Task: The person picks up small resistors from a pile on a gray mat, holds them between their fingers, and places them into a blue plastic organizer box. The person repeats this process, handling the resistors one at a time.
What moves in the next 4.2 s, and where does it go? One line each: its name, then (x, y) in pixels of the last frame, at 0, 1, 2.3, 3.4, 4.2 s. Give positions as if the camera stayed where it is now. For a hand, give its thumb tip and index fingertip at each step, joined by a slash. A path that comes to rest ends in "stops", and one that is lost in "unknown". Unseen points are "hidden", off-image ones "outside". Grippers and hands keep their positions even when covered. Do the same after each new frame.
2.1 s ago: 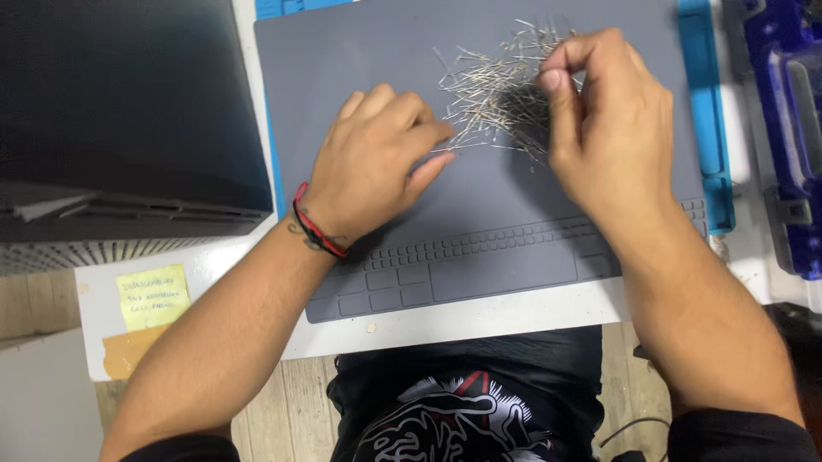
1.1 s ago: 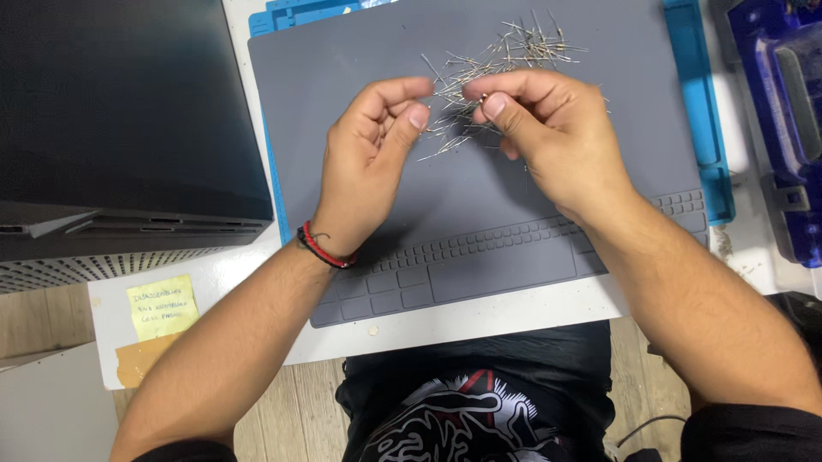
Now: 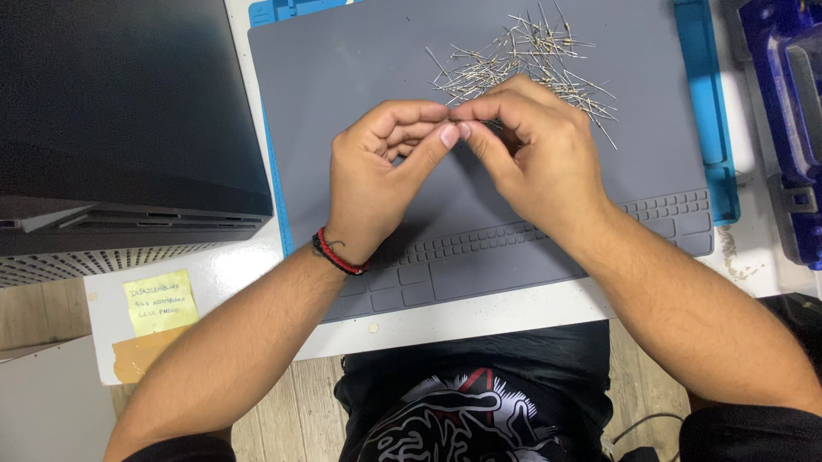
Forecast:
left hand: (455, 135)/(445, 113) (436, 120)/(446, 111) (418, 107)/(434, 104) (418, 126)/(410, 132) (441, 128)/(434, 137)
right hand: (460, 121)/(459, 117) (487, 109)/(486, 123) outside (455, 143)/(461, 115) (457, 131)/(468, 129)

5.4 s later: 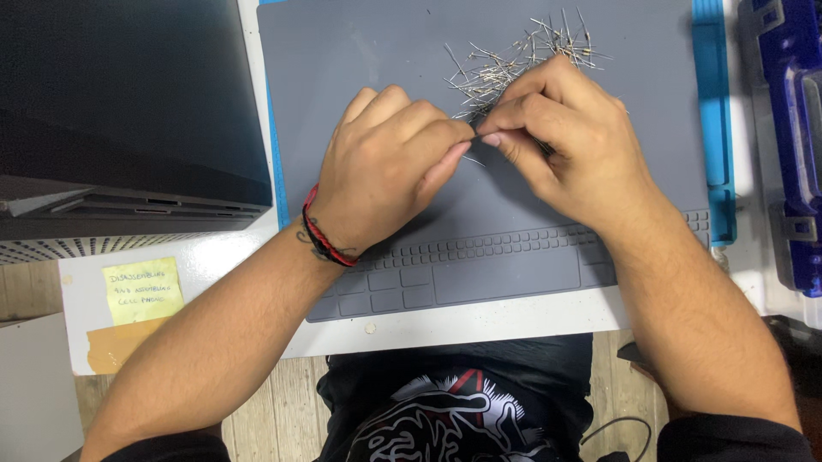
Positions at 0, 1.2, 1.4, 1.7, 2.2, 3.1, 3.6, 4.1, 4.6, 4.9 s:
thin wire-lead resistor: (477, 136) (459, 123) (468, 130) (473, 131) (476, 138) (479, 147) (471, 139) (477, 149) (470, 144) (410, 76)
left hand: (465, 137)/(464, 140) (467, 132)/(460, 122) (473, 142)/(472, 127) (471, 142)/(472, 131) (472, 149)/(472, 140) (476, 157)/(476, 150) (469, 151)/(463, 149) (474, 158)/(473, 153) (464, 145)/(462, 147) (399, 77)/(401, 86)
right hand: (487, 127)/(486, 128) (464, 158)/(494, 121) (473, 143)/(499, 127) (478, 133)/(496, 133) (487, 137)/(492, 136) (483, 139)/(506, 147) (479, 143)/(502, 136) (483, 142)/(503, 151) (472, 143)/(492, 141) (468, 157)/(467, 127)

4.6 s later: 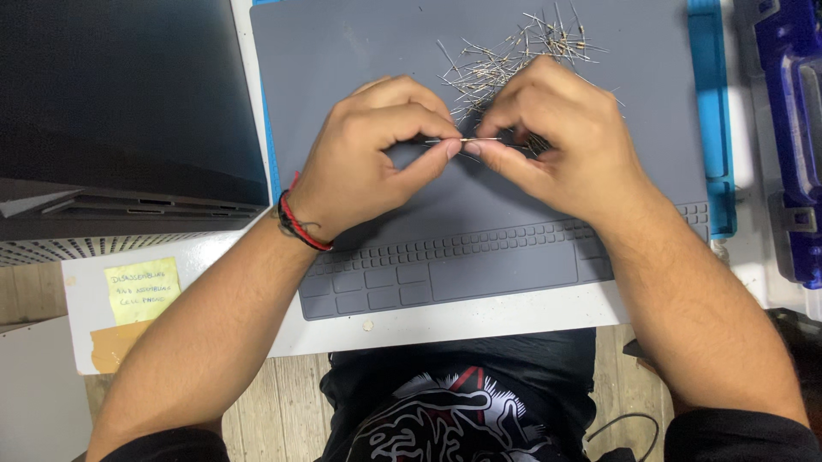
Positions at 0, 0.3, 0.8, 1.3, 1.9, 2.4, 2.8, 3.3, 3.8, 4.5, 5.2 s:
thin wire-lead resistor: (462, 140) (394, 74) (397, 82) hidden hidden hidden (420, 173) stops
thin wire-lead resistor: (463, 156) (463, 156) (436, 155) (425, 159) (418, 169) (453, 136) (452, 139) (457, 140) (457, 137) (435, 125) (420, 169)
left hand: (457, 142)/(455, 144) (390, 75)/(391, 83) (399, 85)/(397, 92) (421, 150)/(398, 161) (427, 151)/(390, 148) (458, 135)/(433, 142) (454, 133)/(430, 138) (456, 136)/(444, 141) (446, 128)/(438, 137) (430, 122)/(424, 130) (412, 161)/(386, 164)
right hand: (465, 139)/(485, 137) (462, 154)/(461, 124) (456, 146)/(463, 141) (539, 74)/(540, 79) (506, 102)/(504, 110) (463, 142)/(470, 126) (468, 140)/(468, 136) (466, 143)/(468, 129) (468, 136)/(477, 129) (487, 100)/(503, 105) (482, 111)/(484, 107)

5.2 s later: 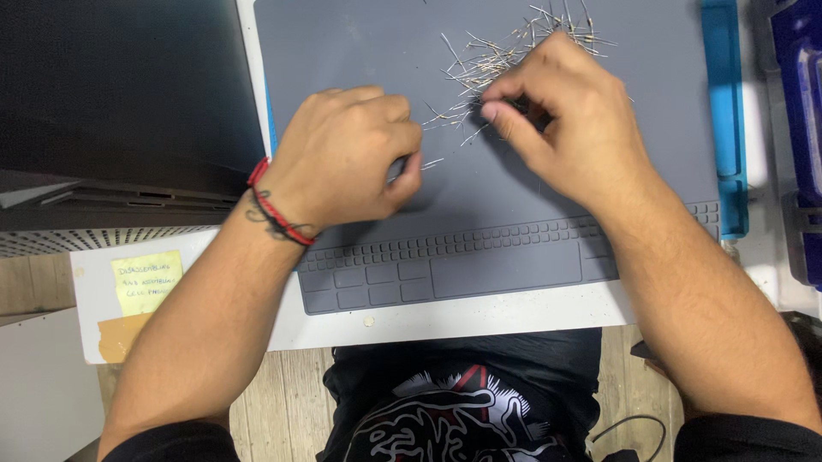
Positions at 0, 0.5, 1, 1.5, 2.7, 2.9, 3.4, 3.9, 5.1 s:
thin wire-lead resistor: (479, 131) (479, 131) (479, 131) (470, 131) (459, 130) (461, 128) (460, 125) (465, 121) (467, 118)
left hand: (415, 157)/(389, 159) (442, 127)/(423, 139) (429, 117)/(409, 137) (413, 127)/(405, 134) (444, 118)/(435, 120) (444, 112)/(436, 121) (451, 120)/(442, 121) (453, 116)/(448, 121) (456, 117)/(452, 116)
right hand: (486, 106)/(488, 102) (491, 105)/(478, 99) (487, 108)/(474, 101) (477, 126)/(470, 125) (449, 156)/(477, 121) (456, 149)/(475, 120) (476, 122)/(472, 122) (474, 122)/(478, 115) (474, 119)/(492, 104)

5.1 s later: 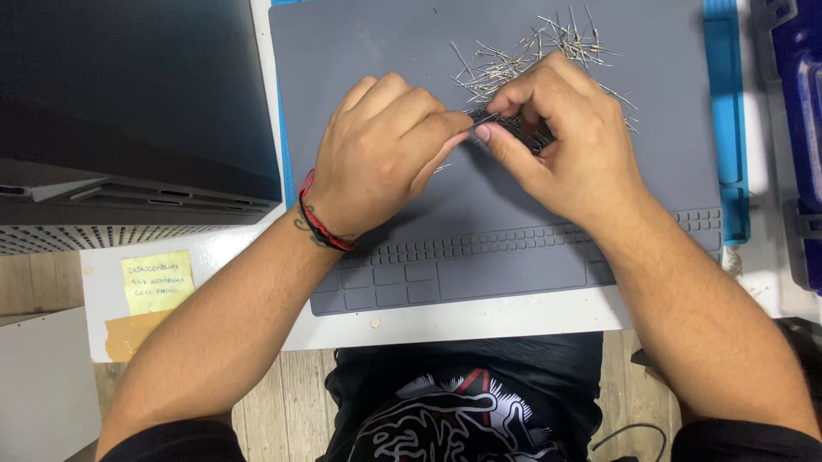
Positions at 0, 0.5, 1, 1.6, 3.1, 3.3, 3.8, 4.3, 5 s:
thin wire-lead resistor: (475, 124) (476, 124) (469, 128) (450, 113) (428, 169) (424, 164) hidden hidden hidden
tiny short-lead resistor: hidden hidden hidden hidden hidden hidden (448, 132) (463, 143) (507, 85)
left hand: (465, 123)/(461, 122) (464, 124)/(463, 125) (469, 128)/(458, 120) (448, 115)/(444, 105) (410, 168)/(398, 172) (405, 165)/(399, 166) (443, 152)/(435, 152) (460, 148)/(460, 159) (413, 163)/(402, 159)
right hand: (481, 125)/(499, 111) (482, 123)/(501, 120) (479, 125)/(481, 125) (571, 47)/(561, 22) (467, 159)/(458, 142) (474, 148)/(462, 133) (464, 149)/(460, 125) (461, 152)/(472, 140) (510, 87)/(527, 83)

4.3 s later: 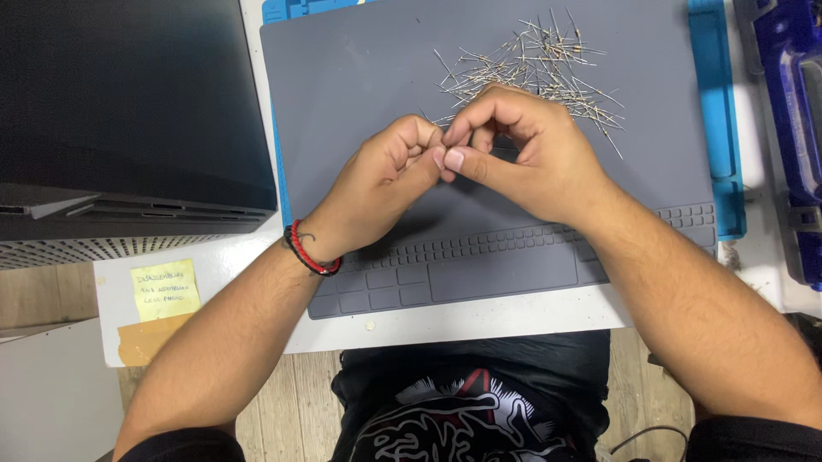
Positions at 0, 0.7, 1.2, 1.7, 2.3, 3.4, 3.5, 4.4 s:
tiny short-lead resistor: (446, 148) (486, 89) (466, 112) (450, 128) (457, 132) hidden hidden hidden
left hand: (444, 152)/(445, 163) (403, 168)/(393, 165) (430, 137)/(431, 143) (442, 141)/(445, 146) (449, 146)/(450, 139) (418, 121)/(425, 131) (429, 125)/(436, 137) (437, 136)/(437, 150)
right hand: (444, 156)/(453, 144) (489, 91)/(505, 86) (471, 111)/(469, 108) (455, 132)/(457, 129) (462, 126)/(464, 127) unknown

